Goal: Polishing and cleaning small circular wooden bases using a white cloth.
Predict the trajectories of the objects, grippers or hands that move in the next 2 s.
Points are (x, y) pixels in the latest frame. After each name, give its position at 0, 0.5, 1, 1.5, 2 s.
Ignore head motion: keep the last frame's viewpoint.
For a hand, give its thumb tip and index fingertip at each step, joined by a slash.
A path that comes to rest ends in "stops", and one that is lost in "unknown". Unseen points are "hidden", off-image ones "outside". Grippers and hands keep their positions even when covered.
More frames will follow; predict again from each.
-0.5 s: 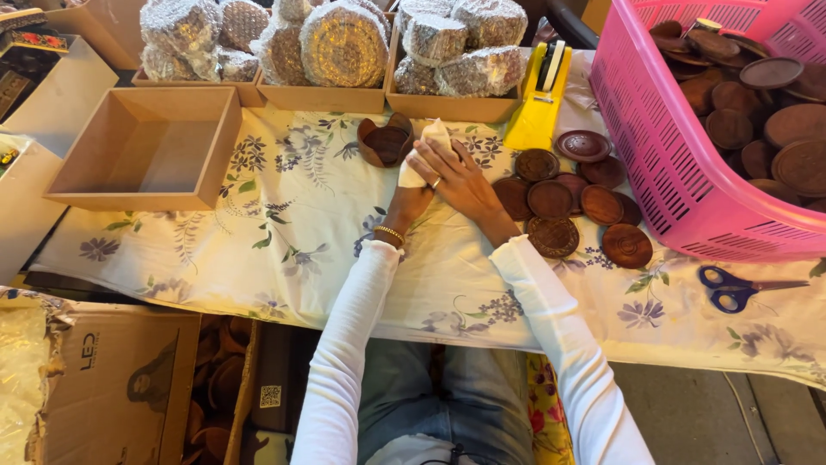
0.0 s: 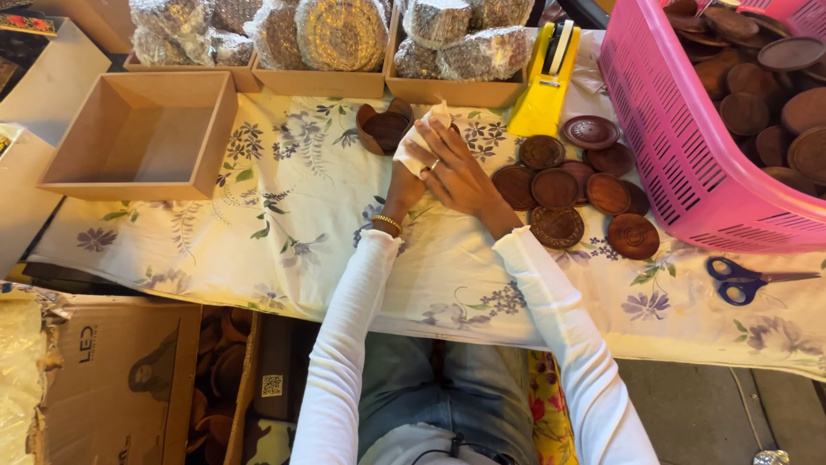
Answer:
white cloth: (421, 137) (418, 153) (425, 145) (433, 130) (463, 138)
left hand: (430, 165)/(431, 142) (440, 169)/(438, 145) (436, 169)/(431, 142) (441, 164)/(437, 151) (452, 164)/(439, 147)
right hand: (431, 166)/(415, 135) (440, 161)/(418, 138) (437, 166)/(426, 129) (445, 148)/(452, 115) (467, 140)/(463, 121)

